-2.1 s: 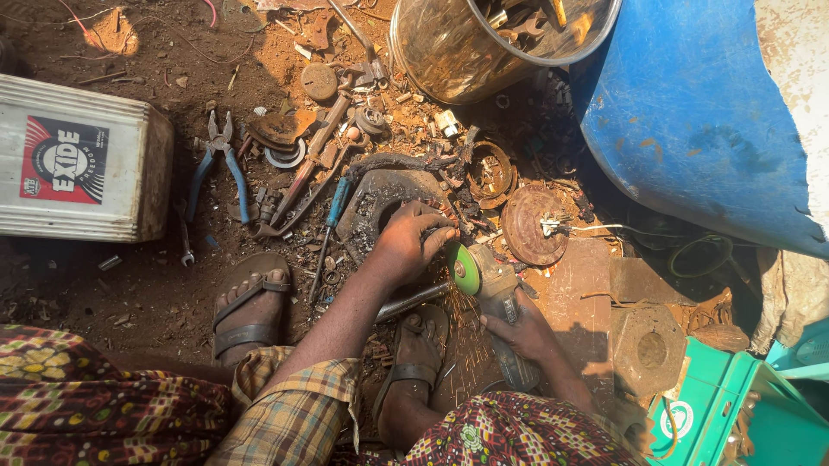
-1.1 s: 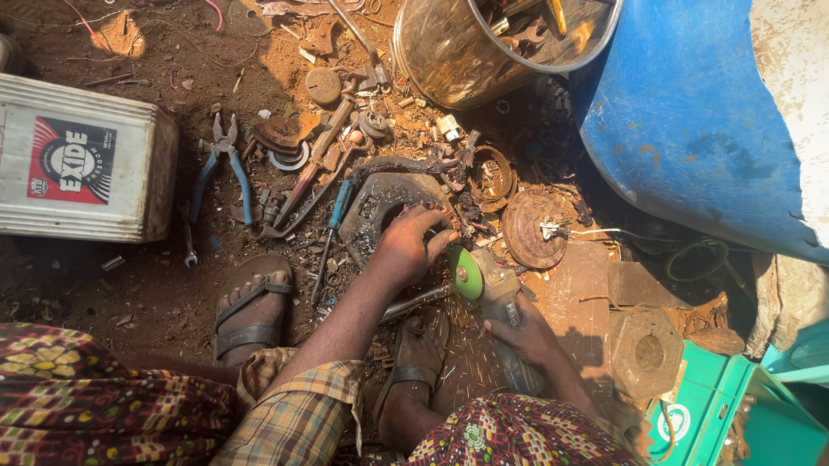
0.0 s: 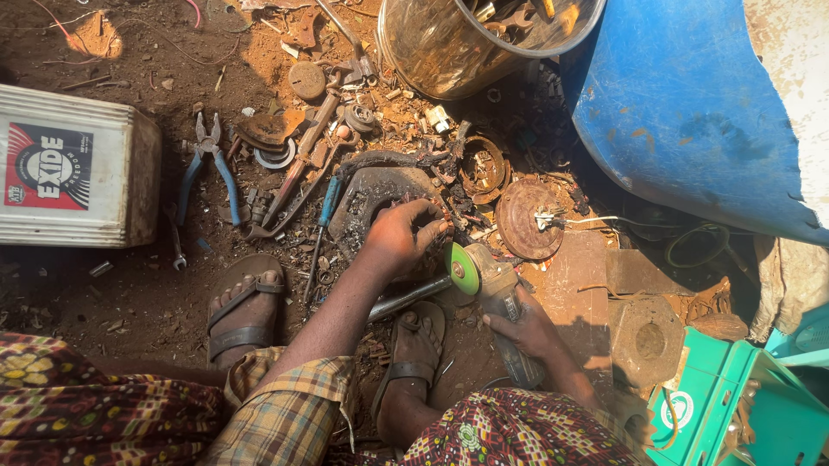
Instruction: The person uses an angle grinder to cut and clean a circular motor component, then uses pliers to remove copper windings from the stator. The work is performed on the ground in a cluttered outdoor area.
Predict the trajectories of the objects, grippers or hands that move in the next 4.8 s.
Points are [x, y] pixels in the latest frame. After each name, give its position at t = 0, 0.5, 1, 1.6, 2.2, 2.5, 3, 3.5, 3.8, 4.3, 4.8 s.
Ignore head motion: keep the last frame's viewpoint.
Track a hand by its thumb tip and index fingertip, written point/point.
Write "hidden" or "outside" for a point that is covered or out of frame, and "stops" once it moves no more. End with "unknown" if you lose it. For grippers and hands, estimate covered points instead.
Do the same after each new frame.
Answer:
angle grinder with green disc: [499, 303] [497, 297] [496, 284] [512, 314] [502, 308] [496, 307] [492, 301] [490, 289] [489, 291] [511, 305] [507, 304]
left hand: [445, 227]/[434, 213] [446, 227]/[432, 214] [446, 229]/[415, 199] [452, 243]/[438, 217] [447, 230]/[441, 214] [448, 228]/[439, 210] [448, 228]/[439, 207] [449, 228]/[437, 202] [448, 233]/[427, 196] [451, 242]/[440, 212] [440, 246]/[446, 213]
right hand: [488, 318]/[497, 284] [486, 312]/[494, 279] [482, 298]/[492, 266] [500, 326]/[516, 297] [488, 323]/[503, 291] [483, 323]/[507, 289] [477, 315]/[492, 284] [473, 302]/[483, 283] [472, 302]/[484, 276] [500, 317]/[504, 298] [492, 313]/[499, 290]

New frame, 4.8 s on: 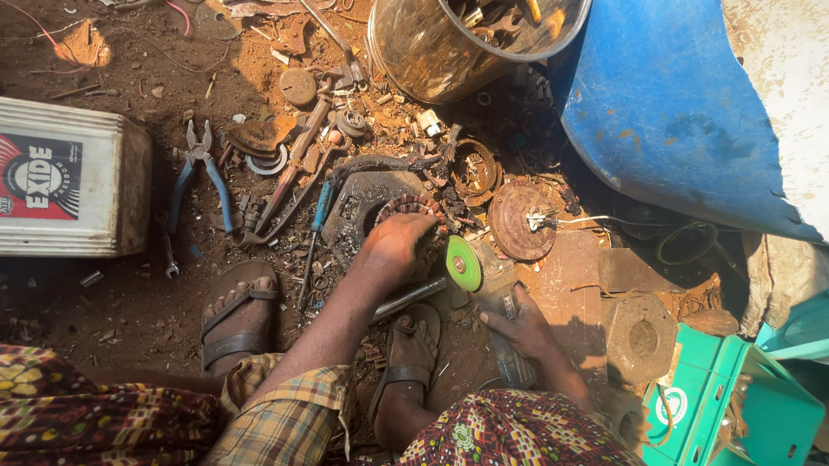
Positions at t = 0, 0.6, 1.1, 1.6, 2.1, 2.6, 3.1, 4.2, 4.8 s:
angle grinder with green disc: [499, 303] [510, 305] [543, 283] [539, 282] [532, 289] [541, 317] [509, 330] [515, 326] [515, 326]
left hand: [431, 246]/[436, 213] [396, 197]/[397, 206] [489, 366]/[525, 335] [491, 353]/[521, 340] [520, 361]/[488, 310] [487, 372]/[475, 338] [452, 367]/[443, 342] [551, 368]/[527, 291] [368, 220]/[293, 113]
right hand: [485, 313]/[491, 289] [503, 309]/[506, 293] [544, 272]/[533, 273] [536, 280]/[525, 282] [524, 293]/[507, 287] [519, 312]/[541, 303] [490, 336]/[507, 326] [550, 355]/[555, 335] [424, 227]/[442, 203]

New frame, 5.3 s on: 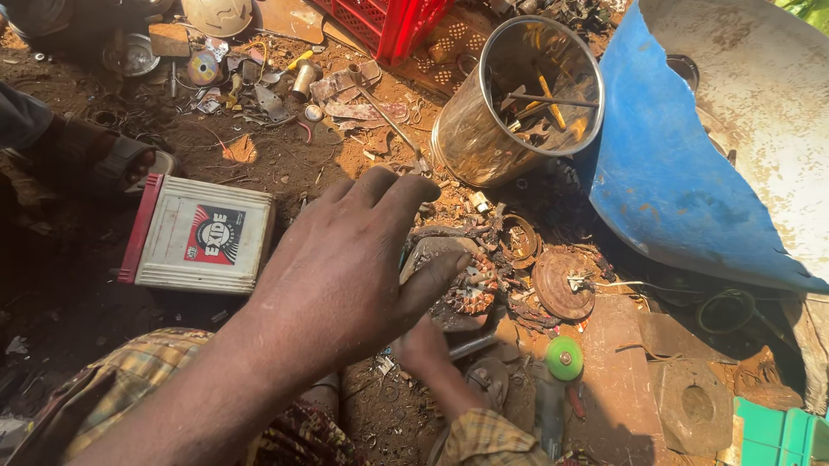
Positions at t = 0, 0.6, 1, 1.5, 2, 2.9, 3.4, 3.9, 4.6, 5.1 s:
round motor stator with copper windings and shaft: [469, 283] [469, 283] [469, 283] [471, 286] [477, 275] [499, 303] [503, 291] [521, 293] [493, 299] [485, 298]
blue-handled screwdriver: [386, 299] [385, 288] [640, 307] [641, 385] [599, 379] [552, 365] [540, 364] [528, 374] [535, 366] [552, 391]
left hand: [456, 268]/[417, 194] [454, 260]/[419, 194] [488, 238]/[456, 192] [491, 298]/[466, 260] [450, 239]/[462, 249] [484, 267]/[501, 281] [487, 270]/[502, 281] [505, 275]/[529, 284] [481, 271]/[494, 281] [475, 262]/[481, 271]
right hand: [397, 327]/[399, 320] [375, 332]/[377, 329] [794, 268]/[774, 249] [654, 400]/[632, 377] [602, 393]/[584, 373] [579, 415]/[563, 389] [562, 404]/[562, 377] [543, 401]/[525, 399] [545, 412]/[547, 391] [579, 412]/[552, 420]

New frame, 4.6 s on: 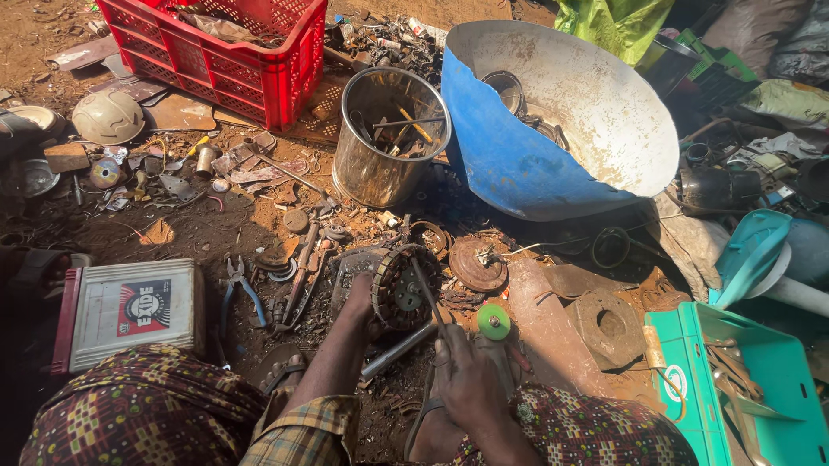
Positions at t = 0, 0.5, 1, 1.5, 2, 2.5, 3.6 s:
round motor stator with copper windings and shaft: [405, 287] [395, 287] [394, 294] [405, 285] [419, 311] [410, 298] [432, 312]
blue-handled screwdriver: [438, 321] [453, 334] [469, 333] [457, 334] [462, 315] [458, 316] [487, 296]
left hand: [383, 265]/[397, 270] [369, 257]/[380, 264] [374, 258]/[376, 274] [376, 240]/[379, 257] [407, 258]/[410, 276] [397, 247]/[397, 263] [401, 255]/[408, 276]
right hand: [437, 344]/[441, 331] [461, 333]/[445, 349] [471, 343]/[470, 342] [454, 338]/[450, 348] [460, 322]/[458, 341] [465, 331]/[464, 325] [467, 299]/[471, 297]

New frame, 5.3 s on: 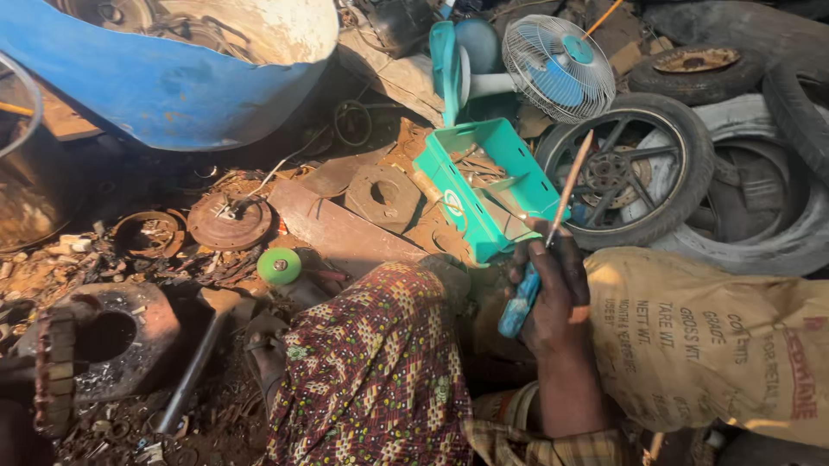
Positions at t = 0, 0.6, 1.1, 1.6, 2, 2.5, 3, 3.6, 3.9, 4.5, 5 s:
round motor stator with copper windings and shaft: hidden [61, 378] outside outside outside outside outside outside outside outside outside
white plastic bucket with orange label: hidden [551, 414] [518, 322] [470, 189] [236, 273] [191, 417] [194, 451] [194, 451] [194, 451] [184, 463] [185, 435]
blue-handled pliers: outside outside outside outside outside outside outside outside outside [102, 392] [109, 365]
right hand: [534, 250]/[532, 234] [506, 358]/[533, 345] [398, 294]/[408, 268] [382, 229]/[391, 197] [268, 321]/[272, 292] outside [88, 426]/[65, 401] [12, 438]/[2, 436] outside [198, 408]/[169, 351] [201, 355]/[194, 325]

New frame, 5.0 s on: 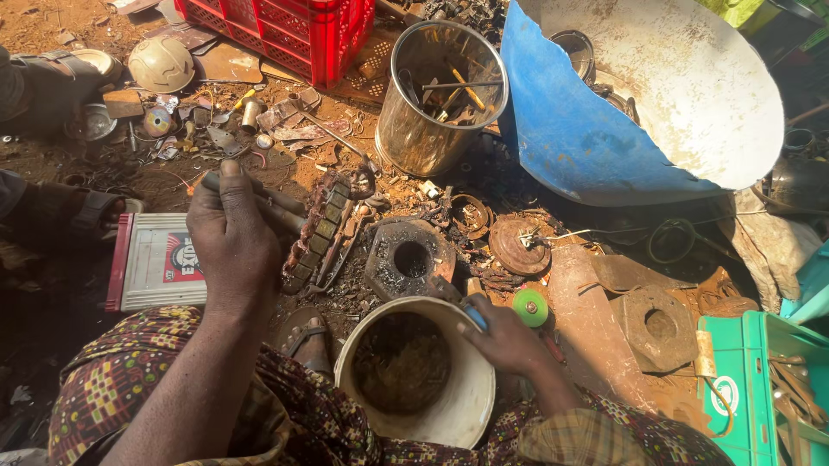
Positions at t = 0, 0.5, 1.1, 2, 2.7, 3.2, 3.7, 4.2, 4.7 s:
round motor stator with copper windings and shaft: [315, 233] [363, 238] [413, 222] [422, 236] [425, 230] [337, 185] [394, 203] [401, 211] [414, 237]
white plastic bucket with orange label: [414, 373] [430, 257] [429, 247] stops
blue-handled pliers: [466, 308] [495, 223] [563, 204] [490, 304] [485, 263] [506, 286] [472, 296] [497, 292] [486, 306]
left hand: [229, 166]/[256, 187] [311, 180]/[328, 199] [371, 157]/[387, 179] [392, 157]/[403, 187] [390, 161]/[403, 186] [271, 105]/[304, 124] [335, 141]/[358, 165] [350, 133]/[373, 159] [377, 147]/[397, 172]
right hand: [460, 331]/[466, 306] [485, 234]/[498, 222] [561, 243]/[558, 226] [492, 308]/[475, 302] [480, 298]/[491, 276] [509, 312]/[521, 281] [483, 301]/[473, 298] [528, 314]/[488, 276] [519, 343]/[470, 297]

